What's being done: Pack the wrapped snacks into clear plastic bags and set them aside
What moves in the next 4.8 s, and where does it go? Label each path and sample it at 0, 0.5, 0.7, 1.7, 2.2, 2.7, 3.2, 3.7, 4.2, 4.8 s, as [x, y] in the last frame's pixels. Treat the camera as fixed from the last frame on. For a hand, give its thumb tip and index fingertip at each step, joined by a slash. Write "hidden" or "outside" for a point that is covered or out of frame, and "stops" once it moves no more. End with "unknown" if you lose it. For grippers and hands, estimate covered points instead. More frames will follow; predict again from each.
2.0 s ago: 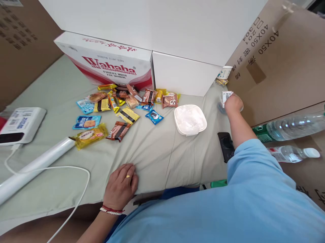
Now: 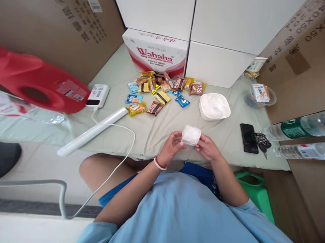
clear plastic bag: [191, 135] [186, 145] [181, 143] [189, 149] [176, 132] [188, 142] [199, 160] [182, 146] [178, 141] [176, 136]
left hand: [183, 142]/[181, 136] [181, 147]/[179, 142] [176, 144]/[174, 139] [179, 144]/[178, 147] [159, 131]/[164, 135] [164, 151]/[167, 152] [184, 141]/[190, 147] [173, 134]/[175, 136] [166, 131]/[167, 136] [156, 136]/[152, 134]
right hand: [196, 138]/[194, 137] [193, 142]/[191, 140] [190, 143]/[190, 143] [196, 136]/[196, 137] [201, 135]/[199, 138] [205, 133]/[206, 134] [191, 135]/[192, 134] [190, 141]/[189, 138] [193, 134]/[194, 135] [195, 126]/[196, 128]

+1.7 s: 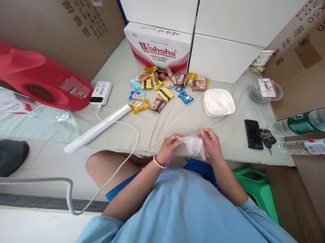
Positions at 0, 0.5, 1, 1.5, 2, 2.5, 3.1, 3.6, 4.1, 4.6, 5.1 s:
clear plastic bag: [194, 145] [180, 128] [192, 138] [204, 156] [186, 142] [182, 137] [179, 132] [172, 111] [181, 128] [178, 130] [175, 128]
left hand: [184, 140]/[183, 143] [164, 127]/[168, 131] [169, 146]/[172, 148] [189, 137]/[195, 142] [177, 130]/[179, 132] [170, 127]/[172, 132] [160, 132]/[156, 130] [144, 107]/[146, 109] [163, 144]/[169, 138] [161, 130]/[161, 124] [161, 130]/[160, 121]
right hand: [201, 132]/[201, 133] [206, 131]/[204, 134] [210, 128]/[210, 130] [196, 131]/[196, 130] [195, 137]/[193, 134] [198, 130]/[198, 131] [199, 122]/[201, 124] [202, 105]/[200, 103] [205, 124]/[199, 124] [197, 146]/[191, 148] [189, 147]/[183, 146]

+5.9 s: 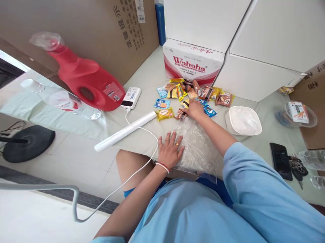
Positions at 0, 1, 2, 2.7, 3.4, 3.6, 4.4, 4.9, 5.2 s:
clear plastic bag: [197, 147] [197, 147] [197, 147] [197, 147] [197, 140] [197, 140] [181, 135] [181, 141] [185, 142]
yellow snack packet with black stripe: [186, 104] [190, 104] [194, 141] [194, 143] [194, 143] [194, 143] [195, 143] [190, 141] [189, 142]
yellow snack packet with black stripe: [173, 93] [186, 100] hidden hidden hidden hidden hidden hidden hidden
left hand: [183, 147]/[183, 136] [183, 147]/[182, 136] [183, 147]/[179, 134] [171, 155]/[176, 143] [173, 132]/[172, 133] [171, 130]/[169, 124] [190, 142]/[191, 140] [167, 129]/[170, 130] [180, 138]/[176, 136]
right hand: [185, 110]/[191, 102] [189, 114]/[187, 102] [198, 146]/[196, 137] [202, 168]/[201, 146] [217, 143]/[214, 143] [218, 138]/[215, 133] [198, 139]/[194, 138] [195, 148]/[185, 144] [194, 147]/[187, 146]

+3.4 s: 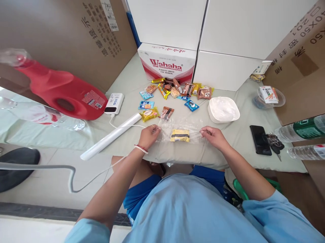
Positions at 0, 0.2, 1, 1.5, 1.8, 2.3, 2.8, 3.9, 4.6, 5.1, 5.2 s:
clear plastic bag: [180, 132] [181, 133] [164, 131] [164, 136] [169, 136] [185, 139] [189, 143] [197, 140] [295, 88] [281, 90] [278, 91]
yellow snack packet with black stripe: [180, 136] [180, 136] [180, 136] [175, 136] [175, 136] [180, 137] [182, 135] [196, 140] [297, 88] [282, 90] [278, 91]
left hand: [159, 130]/[159, 131] [158, 128]/[155, 123] [176, 136]/[178, 135] [151, 128]/[154, 128] [166, 135]/[163, 133] [179, 136]/[182, 133] [183, 143]/[183, 135] [200, 161]/[204, 164] [173, 142]/[175, 140] stops
right hand: [201, 133]/[199, 134] [202, 129]/[200, 125] [182, 133]/[179, 132] [182, 141]/[172, 139] [180, 140]/[174, 141] [185, 137]/[178, 129] [192, 139]/[193, 141] [199, 140]/[198, 138] [303, 83]/[297, 85] unknown

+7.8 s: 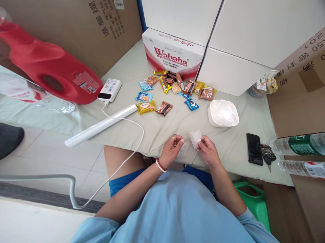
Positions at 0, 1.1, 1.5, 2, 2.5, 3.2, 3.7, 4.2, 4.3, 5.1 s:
clear plastic bag: [179, 148] [175, 136] [179, 139] [182, 136] [190, 141] [189, 140] [198, 150] [192, 146] [195, 146] [187, 132]
folded clear plastic bag: [196, 138] [217, 117] hidden hidden hidden hidden hidden hidden hidden hidden
left hand: [184, 139]/[183, 142] [168, 140]/[165, 142] [177, 145]/[176, 147] [174, 140]/[169, 136] [178, 139]/[180, 143] [183, 137]/[178, 137] [193, 152]/[189, 145] [183, 139]/[178, 138] [185, 145]/[181, 141] [169, 127]/[167, 136]
right hand: [198, 141]/[198, 142] [227, 118]/[223, 110] [190, 139]/[189, 137] [184, 145]/[184, 144] [204, 140]/[204, 140] [198, 140]/[196, 142] [206, 133]/[205, 138] [211, 131]/[211, 136] [212, 132]/[211, 137] [205, 122]/[207, 125]

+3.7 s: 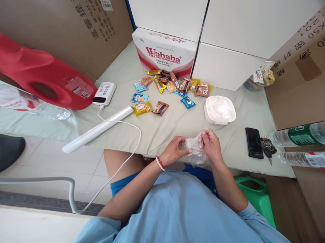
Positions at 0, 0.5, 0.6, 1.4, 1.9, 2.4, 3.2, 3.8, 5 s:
clear plastic bag: [196, 148] [190, 144] [193, 144] [184, 131] [187, 129] [180, 137] [188, 137] [183, 131] [179, 140]
left hand: [192, 150]/[187, 144] [180, 138]/[176, 137] [183, 144]/[179, 139] [166, 127]/[165, 136] [169, 129]/[168, 133] [163, 131]/[162, 134] [173, 138]/[176, 132] [178, 153]/[180, 141] [170, 145]/[172, 132]
right hand: [203, 130]/[203, 135] [209, 128]/[209, 133] [209, 129]/[209, 133] [202, 119]/[205, 122] [208, 118]/[208, 121] [197, 129]/[202, 124] [199, 136]/[203, 121] [201, 143]/[208, 135] [198, 144]/[195, 137]

